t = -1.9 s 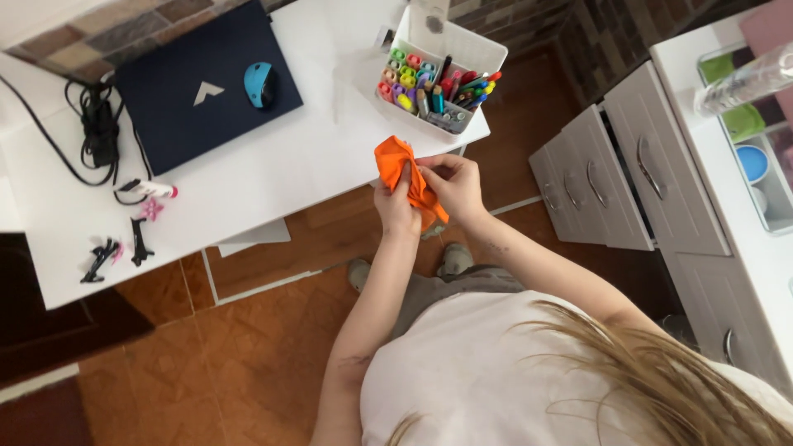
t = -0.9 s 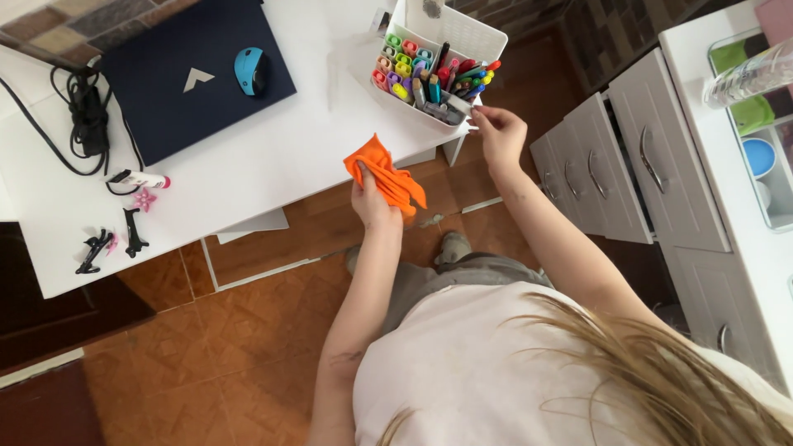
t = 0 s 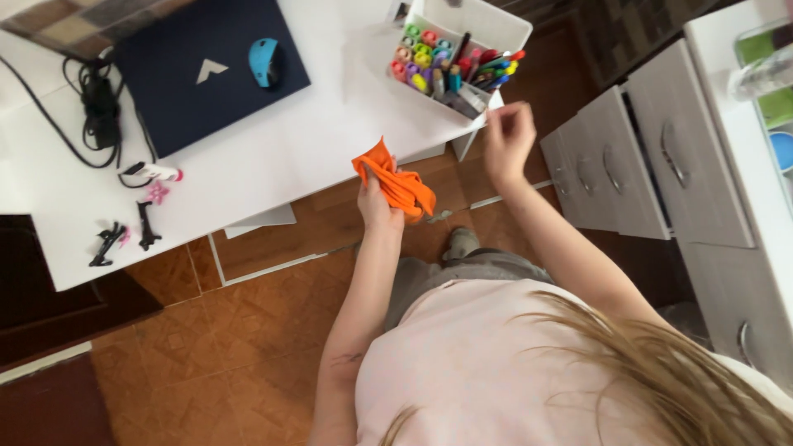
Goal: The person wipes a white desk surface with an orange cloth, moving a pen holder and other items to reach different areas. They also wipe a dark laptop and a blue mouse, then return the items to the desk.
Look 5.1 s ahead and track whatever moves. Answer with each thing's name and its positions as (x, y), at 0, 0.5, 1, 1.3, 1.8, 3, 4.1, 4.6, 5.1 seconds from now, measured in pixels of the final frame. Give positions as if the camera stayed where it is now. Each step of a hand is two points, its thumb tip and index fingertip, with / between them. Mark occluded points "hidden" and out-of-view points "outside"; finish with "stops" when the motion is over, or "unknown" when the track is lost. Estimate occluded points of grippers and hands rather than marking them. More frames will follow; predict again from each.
orange cloth: (395, 182) (267, 166) (218, 191) (175, 194) (180, 172) (237, 154) (214, 137) (177, 101) (177, 94)
small instant photo: (399, 12) (399, 12) (399, 12) (399, 12) (399, 12) (373, 24) (207, 82) (135, 102) (158, 113)
left hand: (368, 163)/(378, 159) (224, 159)/(251, 134) (160, 184)/(186, 148) (108, 184)/(172, 144) (137, 148)/(174, 128) (206, 125)/(241, 121) (249, 136)/(253, 93) (181, 110)/(195, 66) (180, 143)/(199, 112)
right hand: (491, 107)/(496, 114) (290, 191)/(288, 170) (306, 113)/(314, 98) (355, 94)/(381, 77) (377, 82)/(401, 61) (374, 36)/(388, 18) (281, 74)/(239, 88) (173, 200)/(181, 99) (156, 224)/(168, 114)

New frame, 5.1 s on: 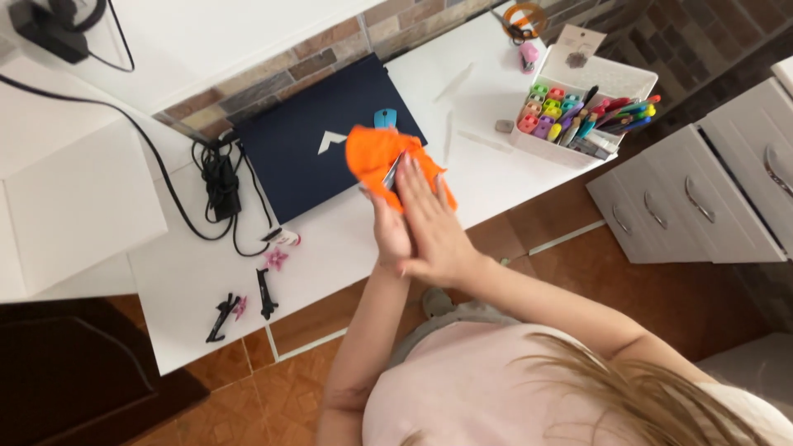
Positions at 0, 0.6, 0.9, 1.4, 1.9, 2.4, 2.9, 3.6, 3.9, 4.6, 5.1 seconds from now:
orange cloth: (378, 159) (400, 184) (392, 187) (408, 206) (392, 232) (371, 205) (384, 248) (405, 261) (394, 252) (388, 264) (387, 267)
small instant photo: (393, 173) (411, 155) (398, 161) hidden hidden hidden (318, 190) (346, 217) (345, 176) (324, 187) (329, 174)
left hand: (354, 206)/(361, 177) (370, 181)/(385, 152) (378, 192)/(396, 163) (377, 185)/(393, 145) (347, 150)/(328, 106) (332, 152)/(319, 126) (291, 191)/(331, 158) (307, 196)/(347, 159) (278, 204)/(324, 149) (307, 199)/(339, 156) (295, 183)/(329, 139)
right hand: (391, 280)/(396, 174) (405, 222)/(412, 153) (415, 215)/(407, 157) (412, 186)/(390, 157) (377, 209)/(354, 161) (354, 233)/(325, 155) (339, 241)/(317, 193) (360, 230)/(321, 210) (354, 212)/(334, 145) (329, 231)/(313, 157) (328, 195)/(325, 135)

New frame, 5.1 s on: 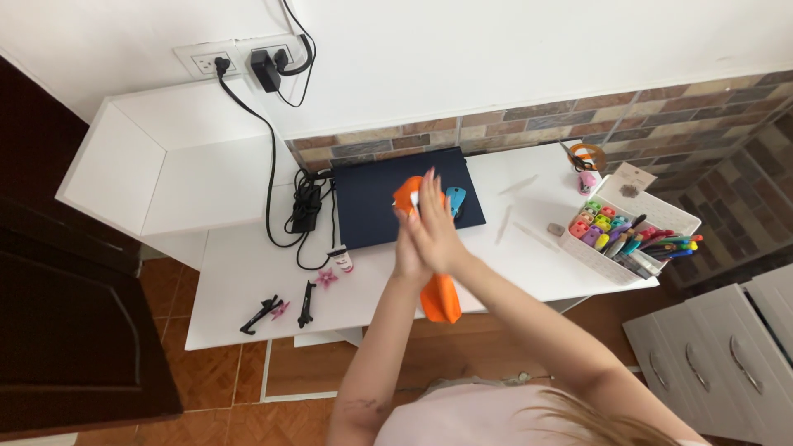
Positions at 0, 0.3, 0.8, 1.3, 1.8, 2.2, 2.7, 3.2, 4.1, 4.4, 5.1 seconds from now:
orange cloth: (436, 285) (440, 279) (432, 279) (433, 273) (441, 274) (455, 272) (469, 257) (467, 251) (475, 255) stops
small instant photo: (415, 198) (419, 196) (408, 196) (414, 185) (437, 175) (449, 193) (462, 212) (644, 239) (672, 259) (659, 256) hidden
left hand: (395, 191)/(426, 172) (388, 188)/(417, 170) (370, 193)/(416, 168) (379, 203)/(427, 180) (420, 201)/(454, 189) (440, 211)/(453, 199) (449, 203)/(453, 202) (445, 204)/(440, 208) (627, 294)/(637, 262) (630, 286)/(639, 265) (632, 287)/(630, 269)
right hand: (409, 213)/(421, 171) (414, 208)/(424, 165) (412, 209)/(421, 167) (409, 211)/(420, 160) (435, 192)/(449, 151) (444, 207)/(466, 171) (475, 225)/(485, 217) (668, 257)/(662, 259) (686, 267)/(690, 262) (672, 260)/(674, 257) (649, 277)/(644, 275)

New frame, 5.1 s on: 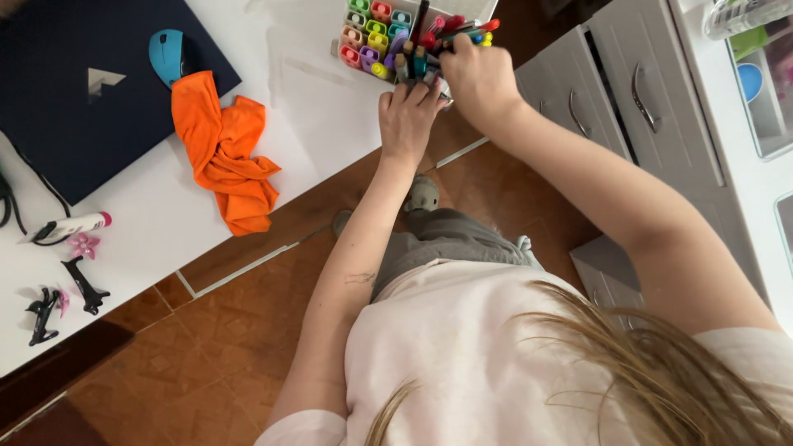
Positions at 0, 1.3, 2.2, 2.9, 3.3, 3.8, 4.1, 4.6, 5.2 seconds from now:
left hand: (447, 101)/(437, 80) (448, 97)/(430, 80) (440, 95)/(426, 95) (441, 97)/(428, 91) (440, 109)/(423, 80) (449, 112)/(416, 82) (447, 121)/(423, 79) (403, 142)/(372, 106) (227, 168)/(198, 167)
right hand: (467, 75)/(460, 76) (465, 73)/(459, 53) (467, 74)/(457, 63) (450, 111)/(451, 91) (455, 98)/(454, 85) (460, 82)/(456, 75) (454, 103)/(455, 101) (420, 141)/(413, 134) (341, 112)/(319, 87)

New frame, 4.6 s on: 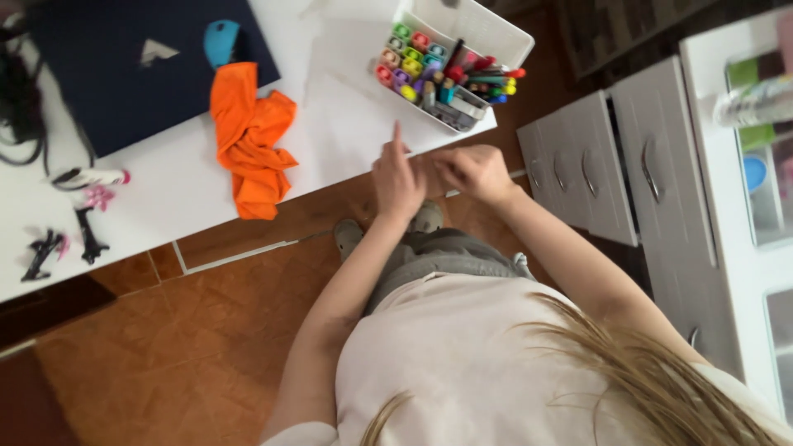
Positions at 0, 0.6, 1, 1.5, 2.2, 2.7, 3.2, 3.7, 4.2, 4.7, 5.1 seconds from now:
orange cloth: (253, 136) (252, 135) (248, 139) (225, 187) (499, 265) (621, 289) (668, 262) (752, 252) (693, 273) (641, 263) (683, 257)
left hand: (421, 161)/(399, 122) (252, 153)/(226, 146) (263, 139)/(229, 120) (227, 193)/(223, 163) (466, 144)/(470, 145) (608, 177)/(594, 172) (638, 204)/(627, 201) (688, 246)/(702, 214) (691, 199)/(687, 208) (690, 219)/(675, 224) (630, 164)/(624, 178)
right hand: (436, 163)/(432, 155) (369, 124)/(354, 97) (361, 121)/(371, 109) (270, 178)/(272, 162) (546, 300)/(573, 310) (656, 344)/(667, 348) (698, 268)/(685, 274) (662, 266)/(667, 242) (657, 249)/(701, 217) (619, 240)/(620, 221) (738, 257)/(723, 236)

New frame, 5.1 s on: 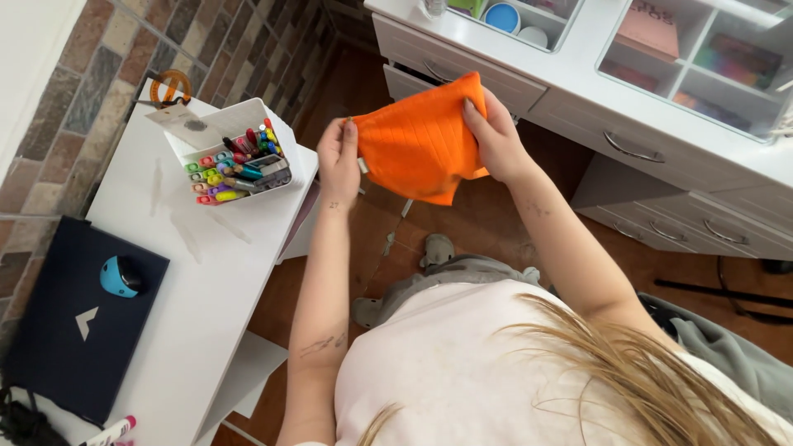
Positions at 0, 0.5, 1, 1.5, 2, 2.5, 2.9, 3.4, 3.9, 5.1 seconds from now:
orange cloth: (419, 141) (449, 119) (434, 137) (410, 143) (428, 140) (427, 146) (398, 151) (399, 169) (295, 281) (149, 356)
translucent nail file: (230, 228) (230, 228) (230, 228) (230, 228) (230, 228) (230, 228) (230, 228) (230, 228) hidden (144, 339)
left hand: (346, 121)/(363, 128) (440, 169)/(439, 180) (397, 124)/(413, 112) (402, 147)/(368, 110) (393, 155)/(382, 129) (369, 137)/(378, 132) (350, 135)/(365, 112) (358, 168)/(370, 124) (239, 257)/(278, 223) (118, 365)/(156, 335)
right hand: (466, 102)/(449, 99) (478, 54)/(466, 65) (507, 71)/(470, 88) (446, 138)/(445, 127) (469, 107)/(473, 104) (469, 124)/(463, 81) (413, 167)/(416, 123) (421, 150)/(406, 128) (288, 261)/(262, 230) (180, 337)/(202, 340)

